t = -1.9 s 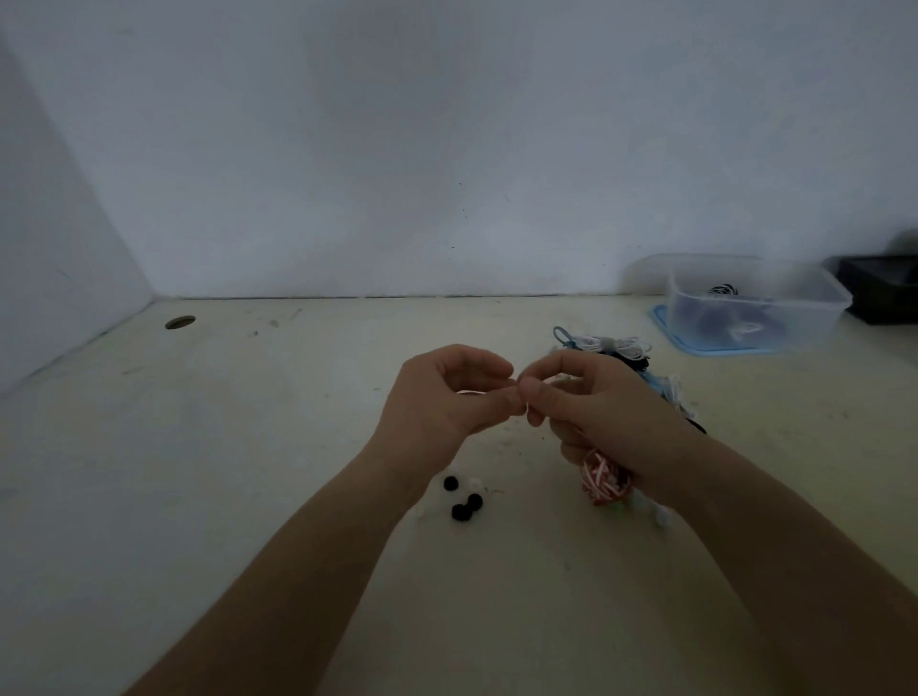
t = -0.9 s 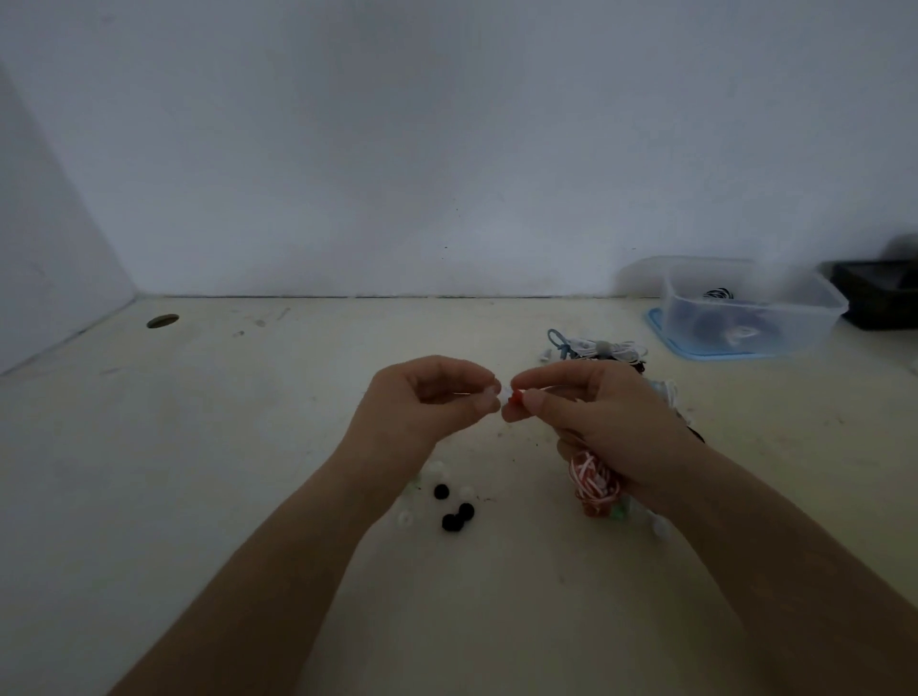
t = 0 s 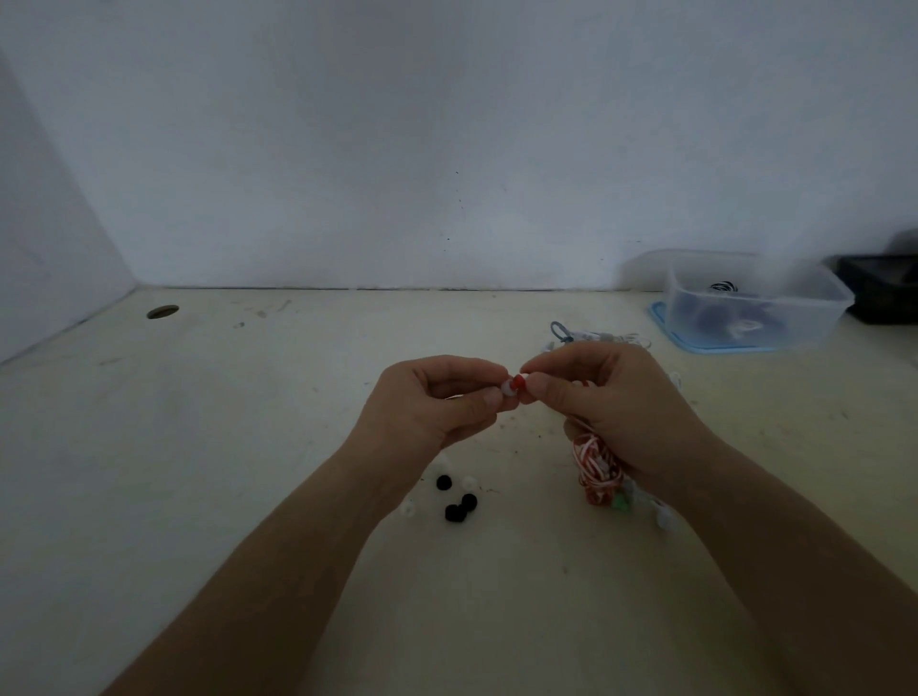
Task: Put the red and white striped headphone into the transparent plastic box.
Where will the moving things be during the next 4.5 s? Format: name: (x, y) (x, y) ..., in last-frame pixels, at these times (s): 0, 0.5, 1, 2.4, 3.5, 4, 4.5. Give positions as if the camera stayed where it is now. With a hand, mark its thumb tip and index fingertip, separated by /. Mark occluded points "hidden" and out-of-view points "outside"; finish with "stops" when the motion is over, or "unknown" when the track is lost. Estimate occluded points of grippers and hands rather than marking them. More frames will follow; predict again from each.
red and white striped earphones: (598, 468) (600, 469) (596, 471) (593, 471) (575, 351) (705, 246) (761, 272)
left hand: (499, 398)/(505, 378) (506, 401)/(508, 384) (510, 400)/(509, 382) (512, 388)/(508, 368) (570, 339)/(554, 316) (710, 235)/(681, 229) (755, 245)/(736, 231)
right hand: (526, 378)/(522, 376) (528, 388)/(522, 380) (523, 383)/(520, 376) (523, 383)/(520, 382) (625, 315)/(611, 304) (747, 247)/(721, 256) (810, 250)/(808, 232)

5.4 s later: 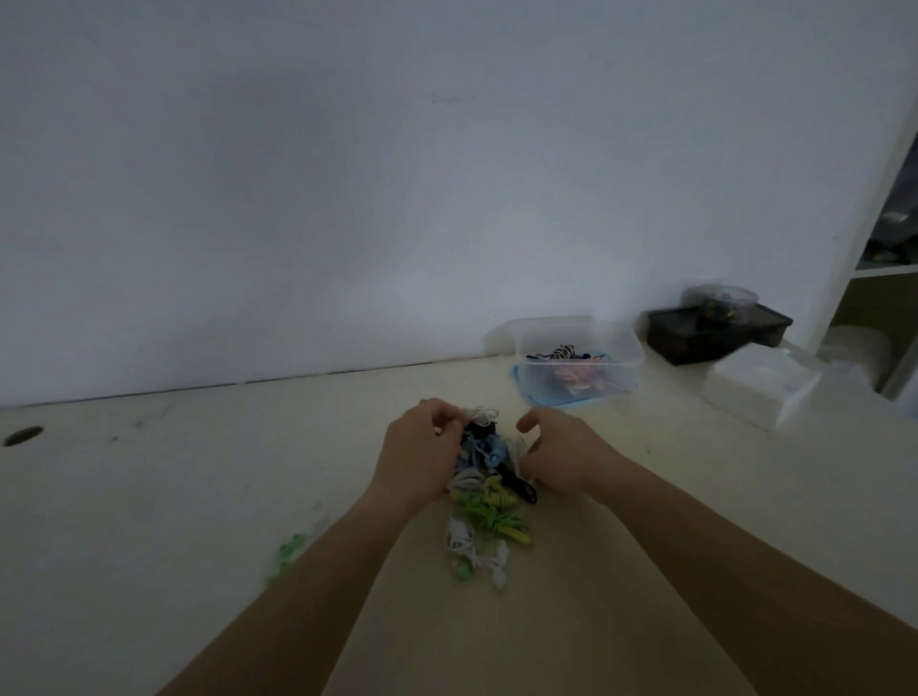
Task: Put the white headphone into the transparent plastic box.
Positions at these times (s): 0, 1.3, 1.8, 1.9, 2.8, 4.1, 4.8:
white earphones: (516, 452) (513, 359) (419, 438) (410, 457) (427, 525) (387, 527) (394, 521)
white ear tip: hidden hidden hidden hidden hidden (317, 476) (338, 475)
left hand: (451, 415)/(464, 419) (480, 456)/(497, 448) (362, 458)/(386, 453) (343, 478)/(367, 468) (380, 517)/(367, 486) (325, 490)/(321, 469) (325, 487)/(335, 461)
right hand: (518, 457)/(519, 423) (505, 346)/(495, 334) (423, 424)/(405, 395) (415, 448)/(393, 415) (381, 486)/(378, 485) (348, 488)/(345, 484) (355, 474)/(356, 464)

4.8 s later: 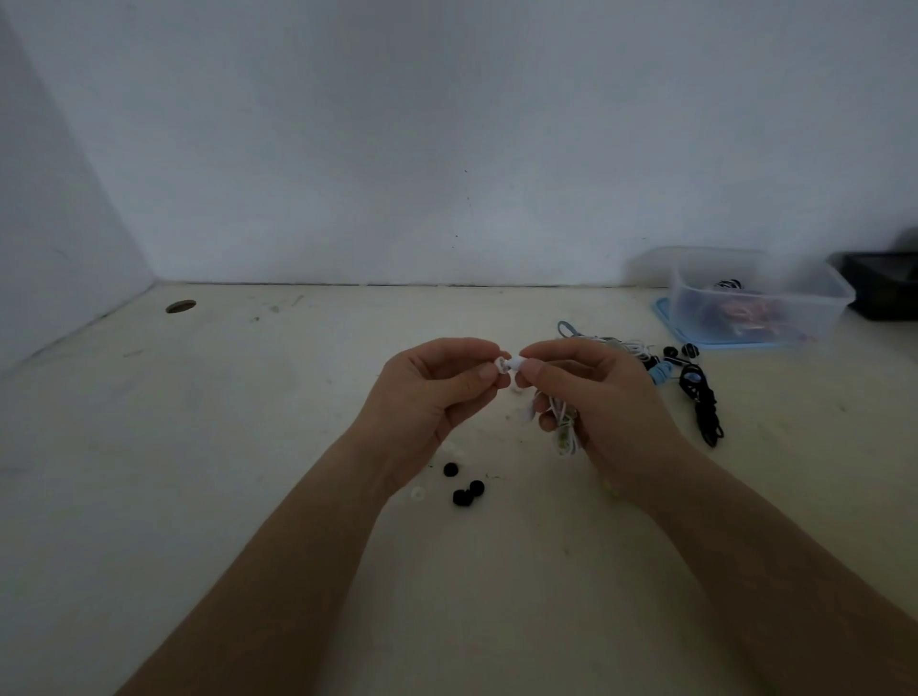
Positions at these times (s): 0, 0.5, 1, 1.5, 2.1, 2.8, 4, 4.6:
white earphones: (564, 422) (568, 423) (572, 431) (584, 439) (587, 447) (564, 420) (574, 449) (564, 444)
white ear tip: (502, 366) (503, 366) (503, 376) (506, 387) (508, 392) hidden hidden hidden
left hand: (490, 374)/(498, 352) (493, 375)/(500, 353) (492, 381)/(496, 362) (501, 392)/(503, 373) (504, 396)/(504, 377) (524, 398)/(522, 375) (445, 427)/(461, 431) (448, 429)/(462, 428)
right hand: (525, 366)/(516, 360) (522, 369)/(518, 363) (521, 377)/(513, 372) (523, 385)/(514, 381) (527, 397)/(514, 388) (545, 357)/(531, 350) (521, 379)/(507, 372) (522, 384)/(496, 374)

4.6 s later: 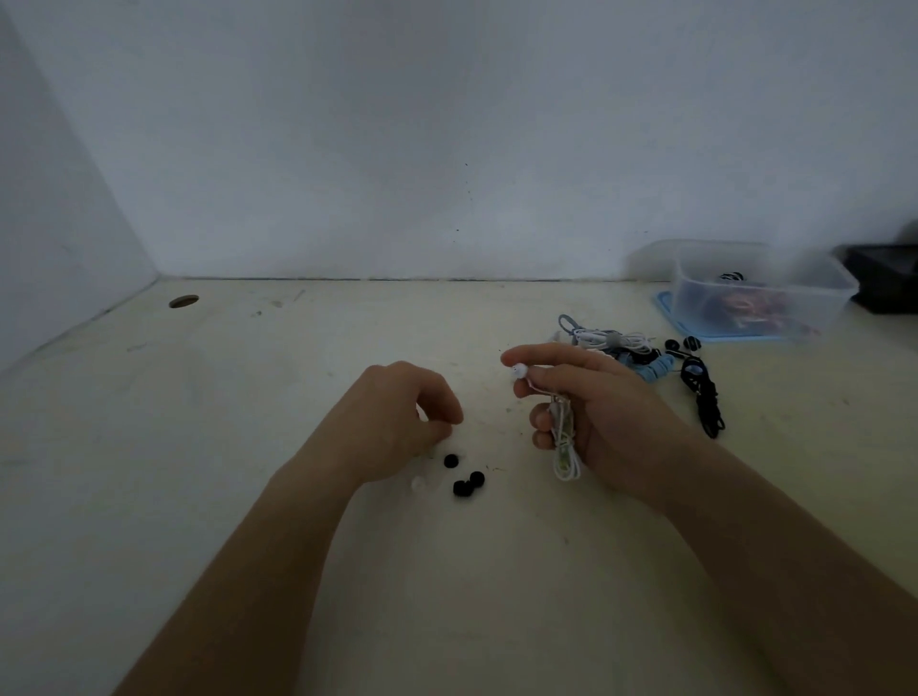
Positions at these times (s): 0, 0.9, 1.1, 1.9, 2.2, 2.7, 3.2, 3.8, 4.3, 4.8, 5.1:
left hand: (448, 421)/(462, 420) (487, 379)/(489, 364) (485, 381)/(493, 359) (491, 381)/(490, 362) (486, 382)/(488, 363) (495, 390)/(495, 372) (496, 388)/(496, 372) (487, 363)/(497, 357) (505, 380)/(512, 368) (520, 394)/(515, 368) (527, 384)/(518, 355)
right hand: (522, 375)/(496, 365) (514, 379)/(506, 370) (518, 373)/(510, 360) (518, 372)/(510, 363) (517, 374)/(510, 367) (517, 380)/(508, 373) (516, 381)/(507, 374) (522, 377)/(510, 367) (506, 394)/(522, 384) (517, 379)/(518, 373) (529, 369)/(529, 362)

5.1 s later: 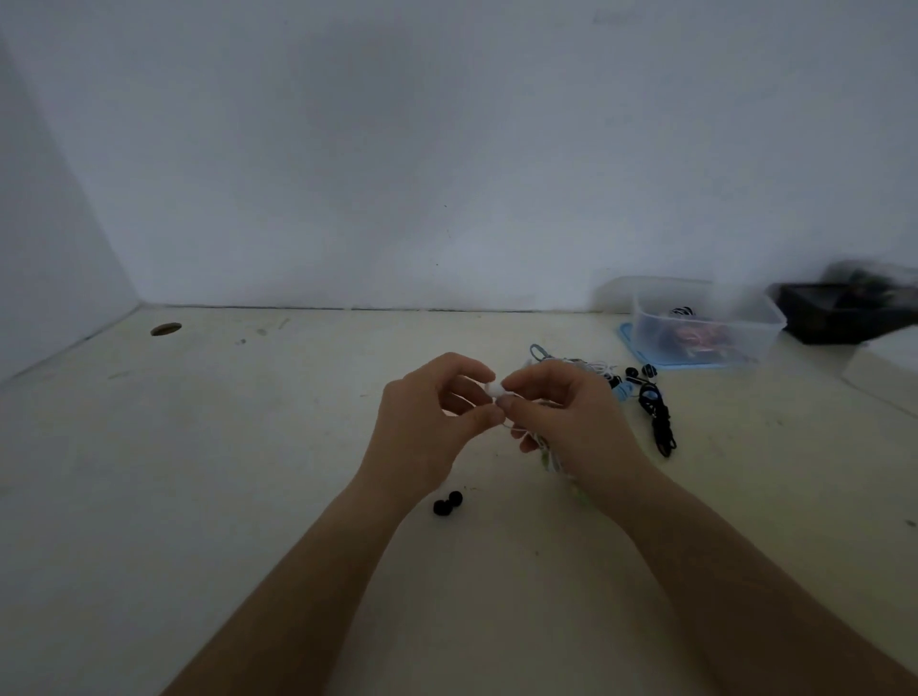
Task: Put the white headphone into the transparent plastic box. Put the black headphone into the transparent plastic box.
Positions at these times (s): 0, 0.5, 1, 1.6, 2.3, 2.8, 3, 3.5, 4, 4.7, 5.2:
white earphones: (544, 442) (575, 400) (723, 273) (717, 295) (712, 316) stops
black earphones: (657, 416) (657, 416) (657, 416) (657, 416) (661, 376) (630, 306) (603, 311) (583, 418) (599, 497) (563, 473) (554, 473)
left hand: (501, 409)/(492, 382) (550, 340)/(542, 336) (693, 262)/(682, 249) (660, 282)/(669, 278) (585, 353)/(594, 354) (580, 360)/(583, 336) (558, 353)/(566, 330) (498, 388)/(504, 379) (530, 430)/(527, 409) (475, 501)/(476, 485) (461, 433)/(469, 416)
right hand: (502, 395)/(502, 388) (560, 368)/(552, 350) (730, 290)/(741, 260) (711, 295)/(697, 290) (658, 375)/(669, 355) (635, 302)/(619, 289) (603, 302)/(589, 289) (546, 360)/(533, 391) (538, 422)/(528, 410) (516, 409)/(488, 407) (497, 399)/(481, 403)

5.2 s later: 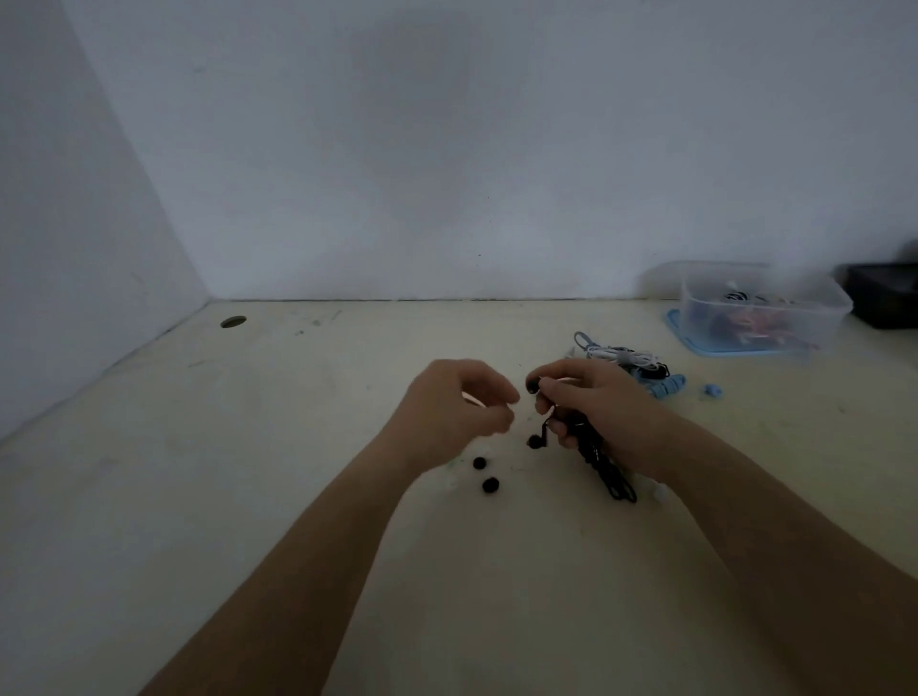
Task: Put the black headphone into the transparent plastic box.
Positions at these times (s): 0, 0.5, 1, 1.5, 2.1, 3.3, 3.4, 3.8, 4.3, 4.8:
black ear tip: hidden (522, 374) (526, 374) (536, 376) stops
left hand: (508, 417)/(515, 401) (524, 387)/(521, 366) (522, 381)/(524, 363) (537, 388)/(530, 371) (534, 389)/(534, 371) (532, 389)/(534, 371) (532, 387)/(534, 371) (533, 391)/(534, 373) (534, 392)/(533, 374) (531, 383)/(535, 370)
right hand: (541, 385)/(527, 389) (548, 372)/(549, 374) (561, 374)/(551, 354) (557, 375)/(549, 363) (558, 371)/(555, 363) (555, 376)/(550, 370) (556, 377)/(550, 371) (554, 382)/(552, 377) (553, 384)/(551, 379) (547, 381)/(540, 392)

